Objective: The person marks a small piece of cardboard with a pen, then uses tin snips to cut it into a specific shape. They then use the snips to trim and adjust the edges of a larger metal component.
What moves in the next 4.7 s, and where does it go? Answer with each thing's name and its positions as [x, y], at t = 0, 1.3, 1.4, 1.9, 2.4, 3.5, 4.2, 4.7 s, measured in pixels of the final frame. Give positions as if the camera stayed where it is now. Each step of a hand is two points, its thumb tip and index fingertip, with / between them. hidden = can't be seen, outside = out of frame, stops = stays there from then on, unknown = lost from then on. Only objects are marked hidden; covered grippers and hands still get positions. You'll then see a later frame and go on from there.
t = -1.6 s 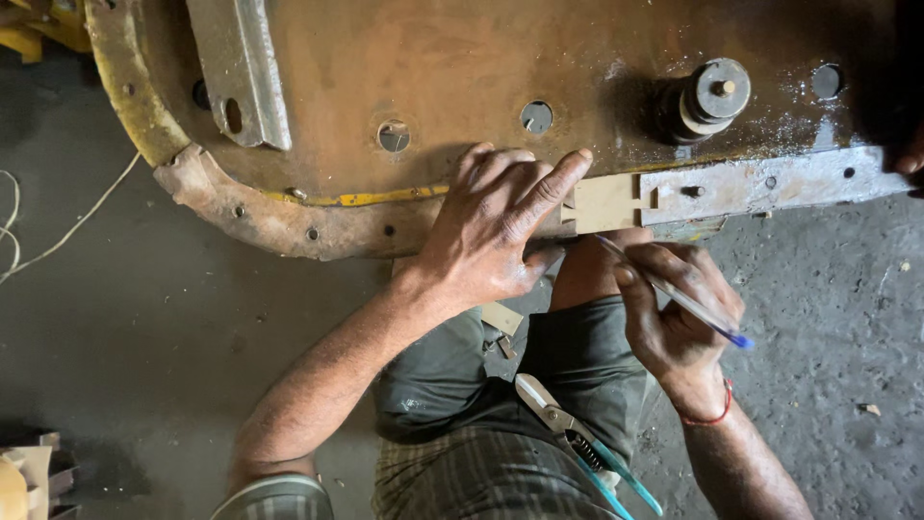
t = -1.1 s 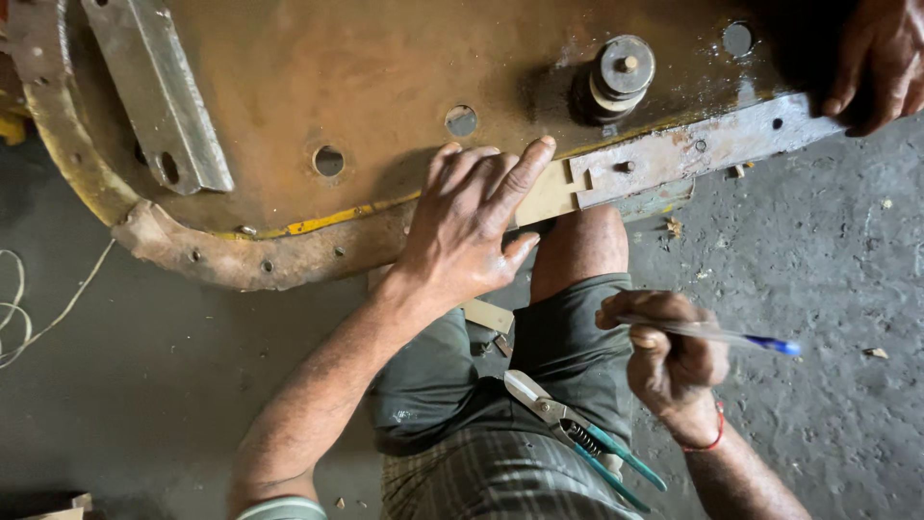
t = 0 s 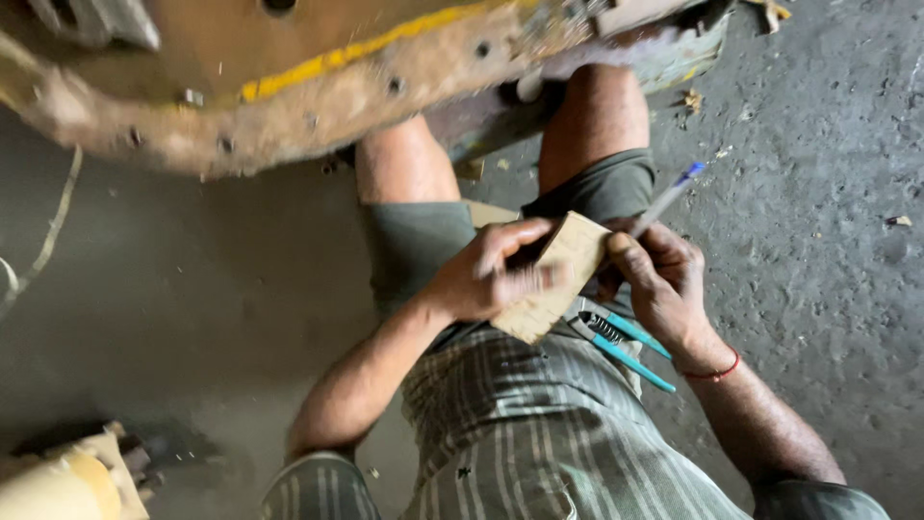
marked cardboard piece: [554, 277] [502, 268] [511, 267] [523, 256] [530, 247] [520, 259] stops
teal-handled tin snips: [603, 329] [603, 329] [600, 328] [634, 321] [611, 319] [587, 310] [583, 310] [579, 303]
left hand: [566, 282]/[578, 245] [503, 259]/[522, 246] [513, 260]/[531, 256] [534, 251]/[551, 250] [545, 241]/[570, 245] [543, 254]/[557, 260] [542, 261]/[555, 268] [539, 262]/[547, 270]
right hand: [627, 244]/[614, 244] [647, 356]/[685, 312] [639, 392]/[665, 352] [667, 425]/[660, 407] [632, 425]/[609, 383] [614, 429]/[607, 401] [604, 395]/[589, 380] [594, 383]/[583, 371]

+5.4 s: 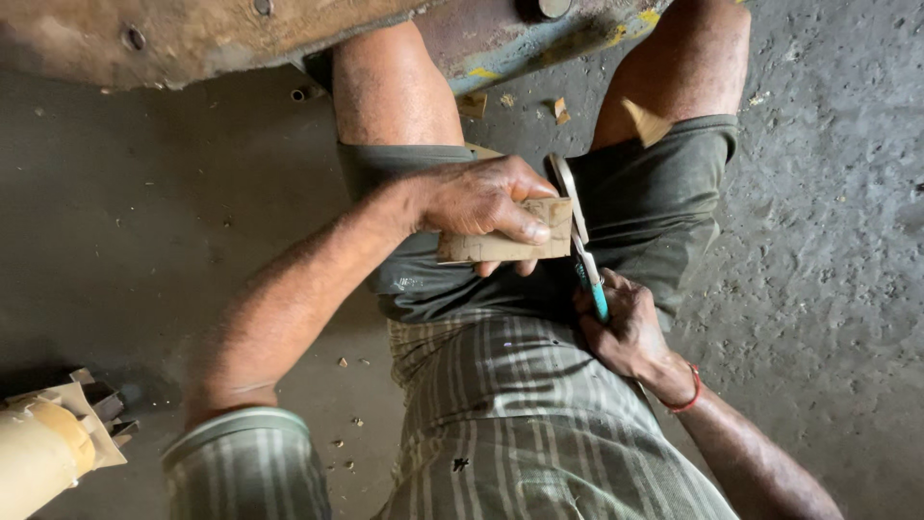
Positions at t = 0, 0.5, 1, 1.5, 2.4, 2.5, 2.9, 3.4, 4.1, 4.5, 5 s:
marked cardboard piece: [508, 234] [579, 255] [513, 127] [531, 124] [541, 126] [541, 127] [544, 132] [527, 146] [509, 99] [528, 101] [531, 99]
teal-handled tin snips: [580, 246] [689, 176] [626, 253] [611, 277] [603, 281] [602, 282] [600, 281] [582, 285] [595, 265] [603, 265] [604, 260]
left hand: [531, 232]/[547, 242] [570, 233]/[561, 213] [499, 126]/[565, 114] [463, 101]/[589, 97] [479, 112]/[596, 113] [482, 115]/[595, 116] [487, 115]/[600, 107] [464, 132]/[580, 130] [442, 122]/[559, 54] [465, 127]/[581, 66] [474, 127]/[584, 65]
right hand: [584, 315]/[577, 299] [622, 251]/[607, 252] [623, 354]/[589, 320] [635, 369]/[599, 346] [635, 368]/[599, 352] [633, 366]/[598, 348] [636, 365]/[599, 349] [615, 347]/[591, 330] [616, 356]/[594, 343] stops

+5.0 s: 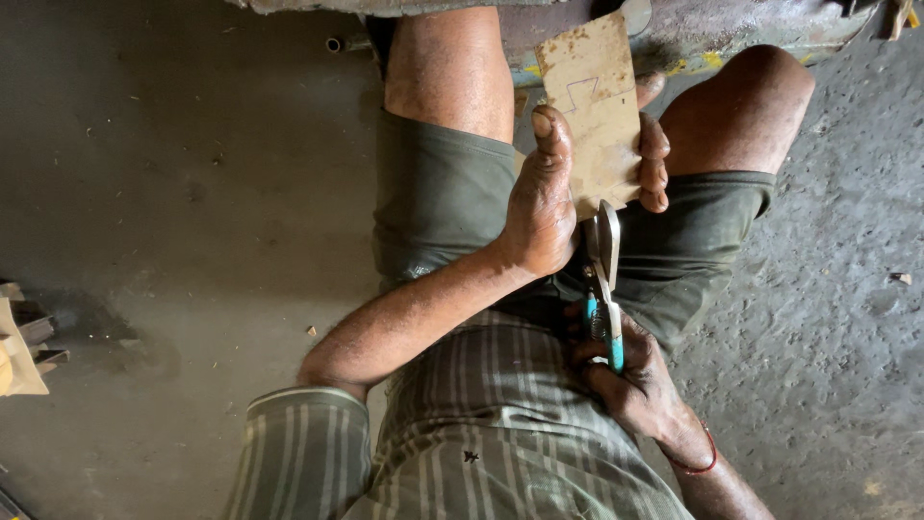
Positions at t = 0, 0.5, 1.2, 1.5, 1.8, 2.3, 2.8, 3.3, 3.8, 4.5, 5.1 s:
marked cardboard piece: [593, 113] [589, 115] [558, 107] [569, 124] [587, 155] [578, 160] [600, 175] [597, 180] [587, 187] [584, 185] [568, 179]
teal-handled tin snips: [603, 286] [593, 286] [566, 272] [621, 288] [621, 291] [613, 283] [626, 284] [624, 285] [613, 285] [602, 285] [589, 275]
left hand: [534, 128]/[649, 91] [556, 139]/[638, 108] [539, 130]/[611, 120] [533, 146]/[576, 98] [595, 188]/[607, 180] [601, 190]/[603, 181] [632, 201]/[631, 191] [627, 207]/[631, 200] [617, 208]/[620, 199] [609, 207]/[610, 207] [601, 200]/[601, 192]
right hand: [597, 377]/[578, 362] [591, 366]/[576, 351] [571, 337]/[568, 330] [596, 379]/[579, 364] [588, 377]/[572, 359] [586, 367]/[568, 345] [588, 368]/[573, 346] [585, 367]/[574, 338] [580, 361]/[564, 342] [577, 360]/[563, 337] [568, 346]/[555, 321]

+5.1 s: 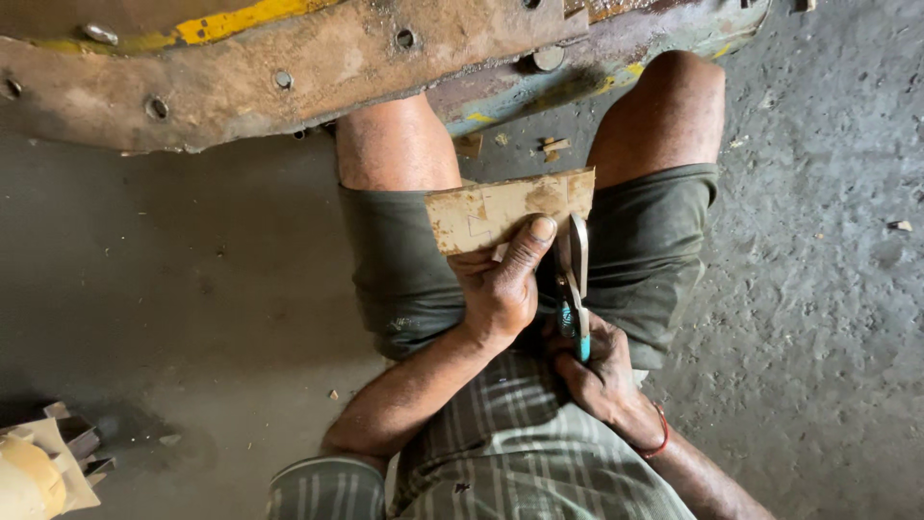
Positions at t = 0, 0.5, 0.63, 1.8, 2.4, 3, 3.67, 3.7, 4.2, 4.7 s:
marked cardboard piece: [510, 211] [498, 206] [489, 192] [547, 162] [565, 170] [564, 185] [553, 200] [553, 200] [556, 208] [552, 196]
teal-handled tin snips: [573, 289] [563, 283] [562, 276] [567, 293] [569, 297] [559, 303] [546, 304] [546, 303] [541, 307] [533, 296]
left hand: [544, 224]/[543, 216] [530, 217]/[532, 211] [511, 205]/[517, 205] [519, 164]/[573, 156] [531, 153]/[576, 188] [528, 175]/[567, 216] [511, 193]/[553, 230] [511, 193]/[552, 230] [515, 205]/[549, 245] [502, 192]/[555, 221]
right hand: [569, 362]/[550, 340] [564, 361]/[554, 352] [567, 359]/[551, 348] [587, 386]/[580, 379] [580, 388]/[564, 380] [573, 394]/[557, 382] [564, 375]/[548, 362] [563, 375]/[548, 362] [559, 379]/[544, 366] [553, 351]/[543, 340]

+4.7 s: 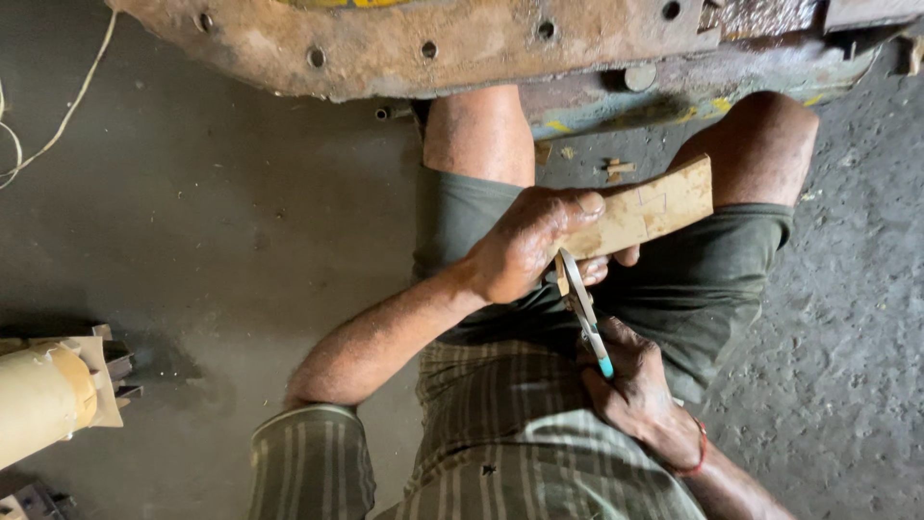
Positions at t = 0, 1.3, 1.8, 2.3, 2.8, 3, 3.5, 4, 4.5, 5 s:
marked cardboard piece: [638, 212] [608, 193] [488, 158] [593, 287] [604, 214] [621, 237] [629, 256] [633, 267] [632, 270] [623, 265]
teal-handled tin snips: [582, 312] [725, 199] [701, 280] [748, 217] [647, 323] [646, 324] [649, 340] [650, 349] [644, 345] [638, 334]
left hand: [591, 200]/[633, 237] [591, 226]/[619, 212] [495, 219]/[523, 214] [589, 318]/[594, 308] [602, 225]/[606, 236] [626, 241]/[625, 253] [636, 260]/[626, 276] [644, 275]/[628, 286] [634, 278]/[622, 291] [628, 270]/[618, 285]
right hand: [593, 370]/[585, 357] [618, 275]/[605, 271] [619, 333]/[603, 317] [642, 297]/[629, 282] [630, 419]/[602, 395] [626, 424]/[597, 392] [612, 430]/[597, 411] [619, 456]/[591, 414] [625, 432]/[599, 403] [616, 407]/[607, 392]

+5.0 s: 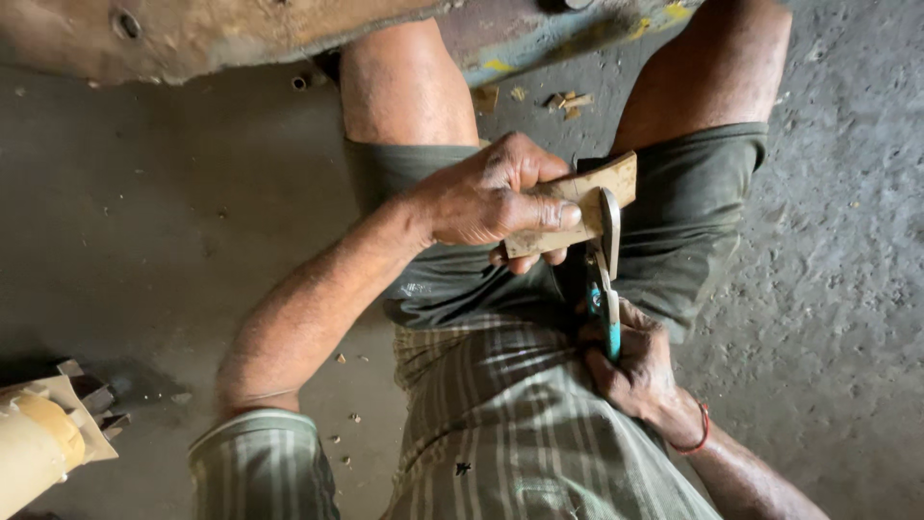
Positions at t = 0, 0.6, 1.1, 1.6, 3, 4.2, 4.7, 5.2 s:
marked cardboard piece: [572, 208] [553, 225] [533, 245] [554, 214] [546, 145] [551, 160] [539, 159] [556, 126]
teal-handled tin snips: [605, 274] [595, 272] [630, 225] [706, 149] [610, 284] [597, 285] [591, 277] [601, 279]
left hand: [576, 213]/[571, 230] [568, 231]/[571, 243] [531, 254]/[550, 249] [571, 217]/[587, 175] [469, 100]/[611, 110] [512, 116]/[606, 152] [495, 113]/[594, 147] [478, 121]/[594, 86]
right hand: [592, 351]/[581, 338] [590, 350]/[578, 343] [593, 317]/[586, 296] [596, 251]/[586, 239] [614, 381]/[582, 357] [602, 369]/[581, 344] [594, 351]/[579, 330] [600, 368]/[576, 349]

